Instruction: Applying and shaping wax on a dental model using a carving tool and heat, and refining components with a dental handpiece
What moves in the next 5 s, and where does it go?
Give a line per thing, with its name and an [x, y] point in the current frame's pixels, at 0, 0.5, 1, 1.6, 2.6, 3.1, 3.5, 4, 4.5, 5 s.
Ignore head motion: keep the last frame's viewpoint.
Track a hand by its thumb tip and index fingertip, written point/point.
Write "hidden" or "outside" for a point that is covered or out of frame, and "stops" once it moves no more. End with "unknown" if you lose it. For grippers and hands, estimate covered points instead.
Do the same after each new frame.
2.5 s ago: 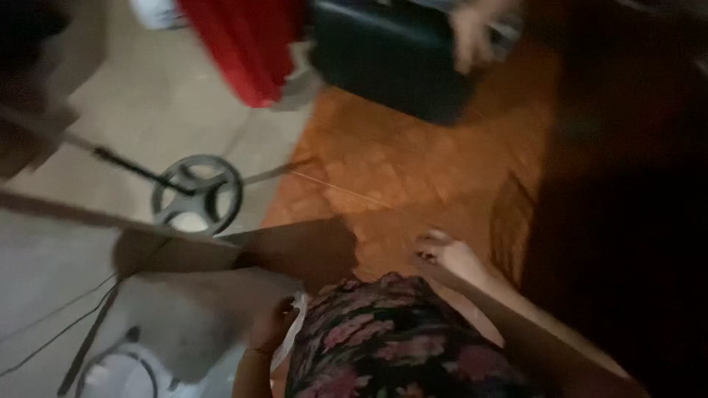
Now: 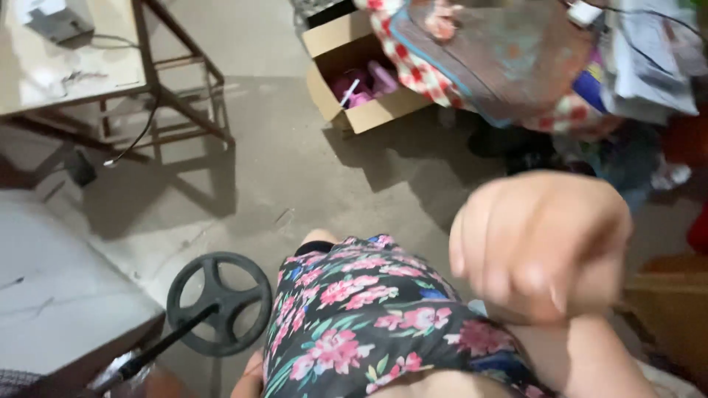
left hand: [281, 372]/[276, 374] [227, 210]/[225, 215] [140, 14]/[140, 13] outside outside outside outside outside outside outside
right hand: [570, 295]/[529, 292] outside outside outside outside outside outside outside outside outside

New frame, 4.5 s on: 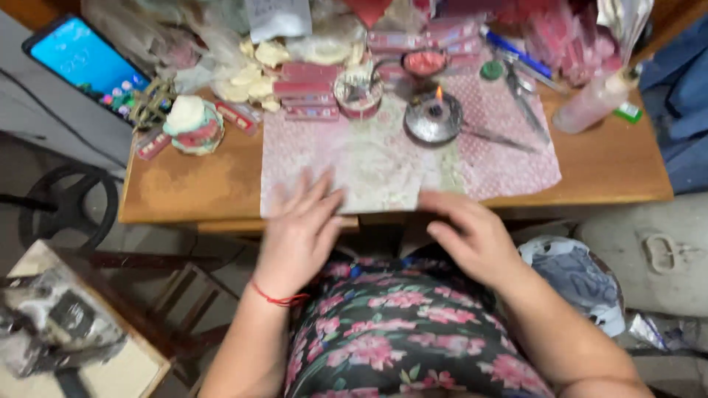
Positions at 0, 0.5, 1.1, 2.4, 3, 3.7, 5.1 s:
dental model on hinged articulator: [186, 122] [186, 122] [186, 122] [350, 158] [333, 140] [332, 139] [320, 135]
metal wax carving tool: [500, 138] [500, 138] [500, 138] [500, 138] [500, 138] [482, 135] [496, 143]
left hand: [342, 218]/[346, 186] [292, 269]/[337, 157] [229, 143]/[157, 95] [322, 167]/[332, 113] [312, 151]/[283, 95] [315, 146]/[292, 86] [321, 124]/[277, 74]
right hand: [432, 220]/[426, 193] [580, 235]/[528, 127] [342, 230]/[337, 208] [364, 180]/[362, 124] [374, 165]/[382, 116] [477, 139]/[480, 138] [499, 145]/[491, 139]

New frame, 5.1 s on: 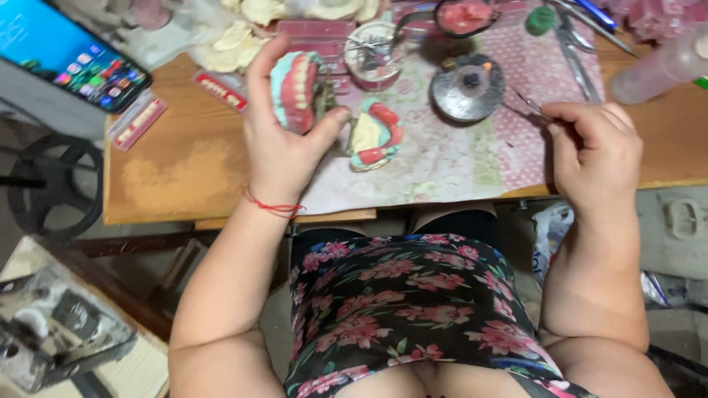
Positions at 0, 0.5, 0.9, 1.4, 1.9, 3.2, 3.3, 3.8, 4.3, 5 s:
dental model on hinged articulator: [334, 113] [375, 130] [391, 127] [390, 141] [398, 142] [419, 147] [418, 147] [414, 142] stops
metal wax carving tool: [548, 117] [556, 94] [556, 91] [553, 90] [554, 92] [541, 105] [509, 129] [471, 135] [477, 135] [463, 128]
left hand: [344, 109]/[284, 42] [394, 95]/[368, 45] [402, 98]/[390, 50] [386, 111]/[387, 61] [410, 107]/[402, 77] [416, 117]/[414, 75] [412, 117]/[412, 77] [408, 118]/[407, 82] [406, 117]/[411, 73] [415, 114]/[413, 75]
right hand: [555, 122]/[547, 114] [529, 87]/[526, 73] [551, 88]/[530, 80] [554, 87]/[536, 82] [554, 88]/[534, 84] [525, 104]/[518, 83] [481, 128]/[497, 114] [442, 127]/[468, 130] [443, 133]/[467, 133] [430, 127]/[458, 126]

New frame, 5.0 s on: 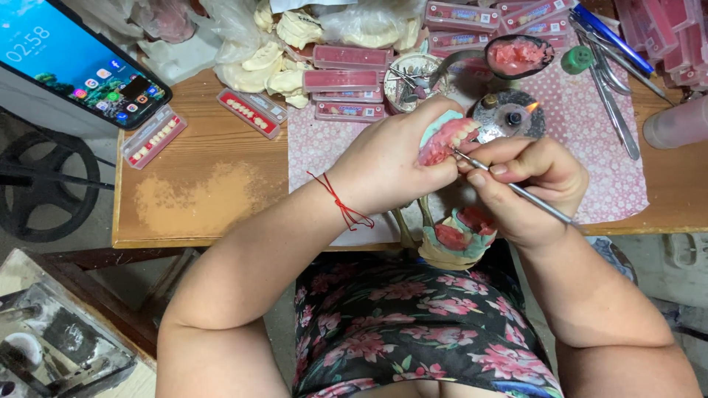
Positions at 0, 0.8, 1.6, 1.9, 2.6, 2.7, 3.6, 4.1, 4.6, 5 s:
dental model on hinged articulator: [449, 186] [448, 186] [448, 185] [447, 187] [446, 188] [445, 188] [446, 208] [446, 219] [448, 192] [440, 187]
metal wax carving tool: [519, 189] [511, 199] [506, 194] [511, 193] [500, 204] [498, 209] [487, 184] [457, 176] outside [607, 53]
left hand: [463, 166]/[459, 123] [451, 162]/[458, 125] [455, 164]/[460, 118] [461, 168]/[453, 130] [453, 168]/[457, 118] [450, 169]/[456, 122] [454, 168]/[459, 120] [450, 160]/[472, 117] [442, 171]/[458, 121] [434, 163]/[456, 116]
right hand: [475, 178]/[506, 180] [474, 186]/[496, 192] [467, 182]/[494, 191] [472, 182]/[502, 186] [456, 188]/[483, 196] [454, 192]/[477, 197] [455, 154]/[459, 156] [435, 140]/[444, 155] [634, 47]/[667, 28] [548, 45]/[591, 22]

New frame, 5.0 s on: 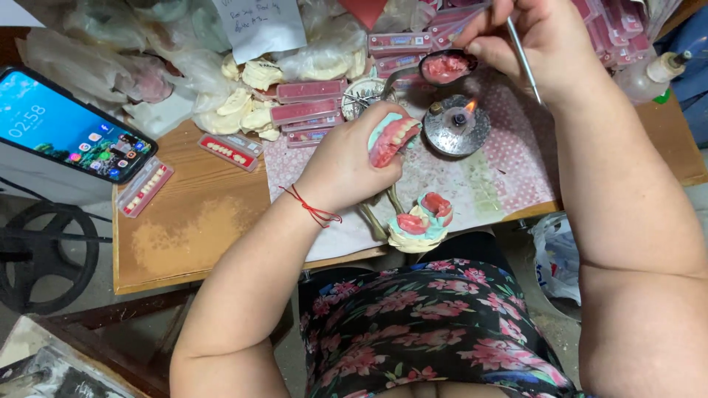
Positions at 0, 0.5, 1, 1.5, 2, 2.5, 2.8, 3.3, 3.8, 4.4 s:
dental model on hinged articulator: [404, 182] [405, 182] [401, 183] [393, 198] [393, 193] [396, 181] [403, 186] [405, 202] [403, 198] [392, 160]
metal wax carving tool: [518, 46] [520, 56] [524, 117] [417, 161] [450, 172] [457, 204] [456, 210] [455, 198] [450, 201] [464, 204]
left hand: [393, 162]/[404, 119] [391, 163]/[403, 119] [387, 164]/[410, 118] [390, 171]/[394, 146] [391, 171]/[410, 116] [416, 175]/[401, 116] [410, 233]/[406, 130] [406, 265]/[416, 157] [410, 250]/[406, 157] [400, 188]/[380, 99]
right hand: [471, 48]/[497, 25] [479, 45]/[508, 31] [476, 110]/[479, 99] [383, 166]/[383, 145] [420, 162]/[417, 143] [427, 251]/[450, 200] [422, 235]/[450, 199] [426, 234]/[452, 189] [417, 228]/[447, 190] [425, 210]/[460, 189]

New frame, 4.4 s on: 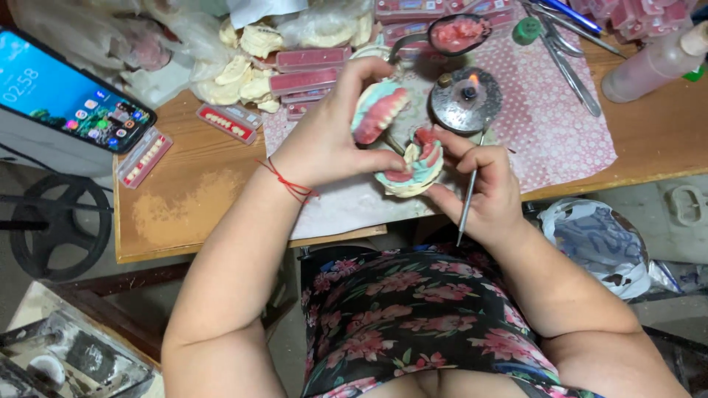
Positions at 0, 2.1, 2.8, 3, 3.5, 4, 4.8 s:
dental model on hinged articulator: [396, 139] [376, 150] [376, 150] [376, 150] [376, 150] [376, 150] hidden
metal wax carving tool: [470, 188] [475, 138] hidden hidden hidden hidden hidden
red case of denture molar teeth: [229, 123] [226, 183] [238, 181] [237, 180] [234, 188] [236, 187] [201, 234]
single white denture tooth: hidden hidden hidden hidden hidden [251, 191] [206, 397]
left hand: [404, 169]/[385, 73] [245, 195]/[220, 188] [236, 190]/[234, 195] [233, 189]/[232, 195] [228, 193]/[232, 195] [250, 196]/[246, 192] [202, 396]/outside
right hand: [429, 193]/[467, 171] [387, 271]/[380, 256] [275, 225]/[249, 195] [275, 227]/[249, 194] [275, 228]/[251, 192] [277, 228]/[248, 195] [259, 261]/[237, 255]

